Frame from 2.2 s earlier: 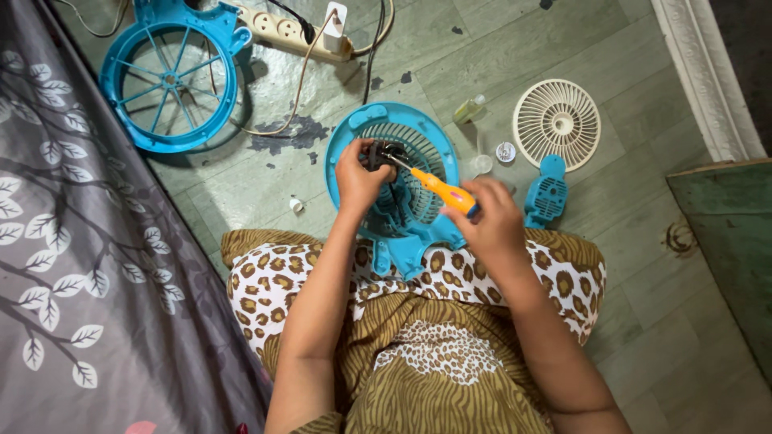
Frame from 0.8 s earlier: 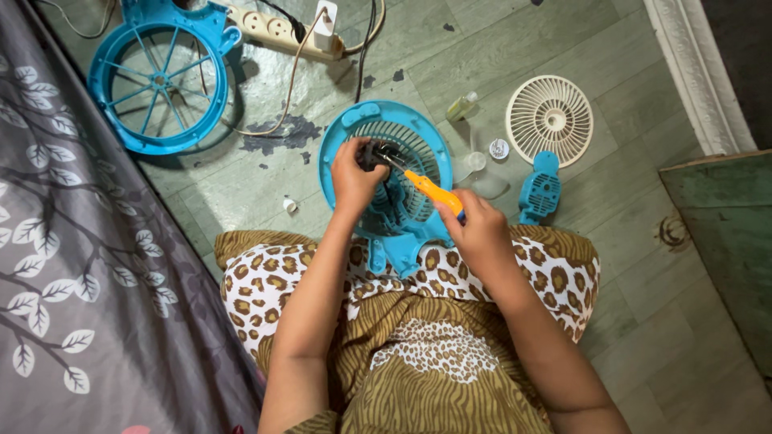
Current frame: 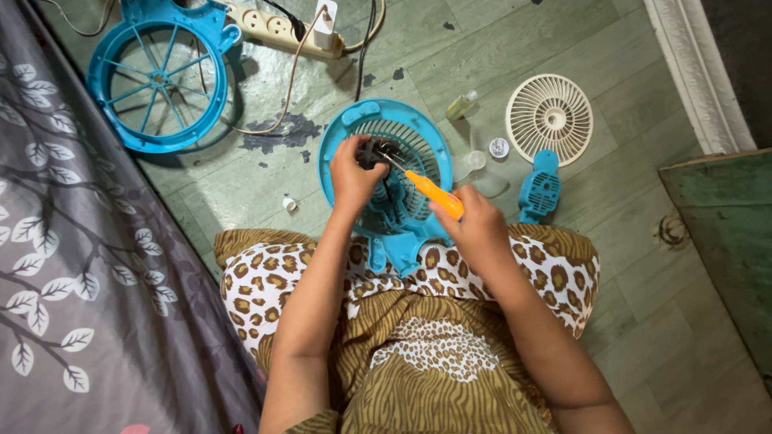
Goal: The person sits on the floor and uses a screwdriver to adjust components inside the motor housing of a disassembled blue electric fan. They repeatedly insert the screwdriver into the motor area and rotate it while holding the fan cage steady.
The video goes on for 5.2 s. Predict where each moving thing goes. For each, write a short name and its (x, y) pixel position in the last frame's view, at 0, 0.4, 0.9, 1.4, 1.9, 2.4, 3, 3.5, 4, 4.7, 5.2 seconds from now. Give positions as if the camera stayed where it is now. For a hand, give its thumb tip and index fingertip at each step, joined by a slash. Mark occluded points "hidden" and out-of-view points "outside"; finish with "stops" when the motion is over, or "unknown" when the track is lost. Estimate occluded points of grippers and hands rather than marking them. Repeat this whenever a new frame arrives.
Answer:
right hand: (437, 207)/(454, 199) (439, 207)/(452, 190) (440, 201)/(457, 182) (435, 222)/(454, 195) (446, 207)/(454, 185) (451, 203)/(462, 181) (442, 205)/(455, 183) (440, 204)/(455, 184) (434, 209)/(456, 182) (441, 192)/(446, 175) (436, 204)/(449, 174)

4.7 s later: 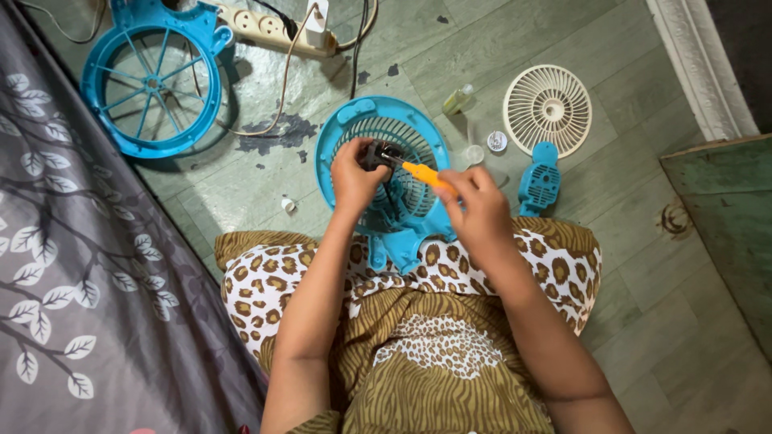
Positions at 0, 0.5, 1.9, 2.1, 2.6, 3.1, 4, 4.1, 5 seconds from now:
right hand: (436, 191)/(441, 174) (431, 203)/(443, 173) (437, 188)/(446, 170) (434, 200)/(439, 168) (440, 189)/(454, 171) (431, 196)/(441, 178) (427, 198)/(441, 181) (430, 209)/(434, 187) (430, 180)/(440, 172)

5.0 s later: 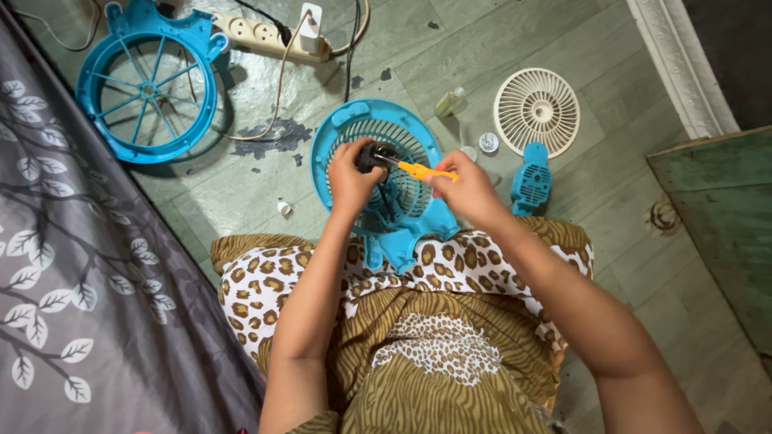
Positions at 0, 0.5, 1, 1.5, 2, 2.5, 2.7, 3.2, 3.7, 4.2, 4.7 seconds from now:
orange-handled screwdriver: (419, 171) (413, 186) (411, 184) (415, 187) (419, 183) (415, 186) (420, 178) (416, 184) (411, 178) (418, 182) (413, 185)
right hand: (426, 179)/(436, 171) (422, 203)/(419, 194) (415, 197)/(423, 194) (413, 209)/(423, 181) (419, 193)/(427, 183) (420, 200)/(421, 185) (424, 189)/(429, 178) (418, 198)/(422, 180) (428, 196)/(422, 183) (419, 190)/(426, 183) (416, 199)/(420, 185)

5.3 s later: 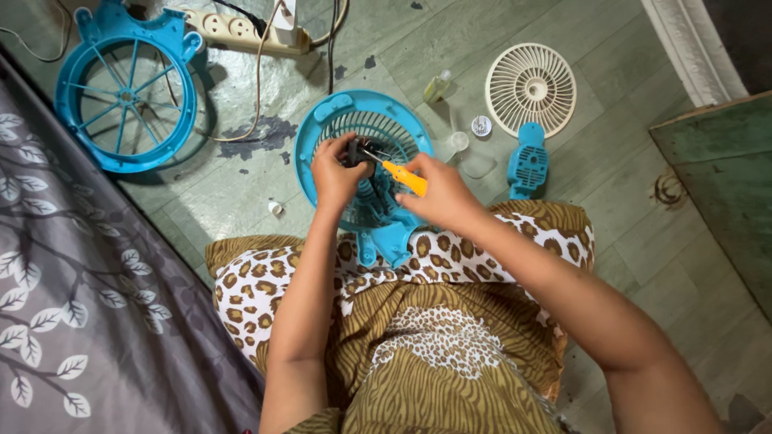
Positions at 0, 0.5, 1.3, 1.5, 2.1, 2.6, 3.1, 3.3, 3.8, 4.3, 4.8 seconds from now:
orange-handled screwdriver: (402, 175) (407, 173) (403, 173) (401, 175) (406, 174) (408, 175) (407, 183) (458, 136) (472, 185) (474, 200) (474, 200)
black fan motor: (359, 152) (362, 152) (360, 152) (360, 152) (363, 157) (364, 157) (364, 156) (355, 155) (357, 155) (362, 155) (382, 153)
left hand: (363, 162)/(353, 133) (366, 164)/(358, 136) (364, 164)/(355, 136) (362, 164)/(355, 135) (364, 168)/(359, 140) (367, 171)/(361, 140) (365, 170)/(360, 142) (355, 164)/(345, 137) (349, 159)/(335, 144) (361, 162)/(340, 144) (388, 159)/(361, 141)
right hand: (401, 194)/(410, 170) (412, 178)/(414, 173) (406, 187)/(409, 170) (406, 186)/(407, 176) (409, 186)/(419, 173) (414, 183)/(420, 178) (408, 197)/(417, 178) (465, 168)/(477, 140) (481, 203)/(485, 185) (392, 185)/(412, 134) (385, 168)/(405, 129)

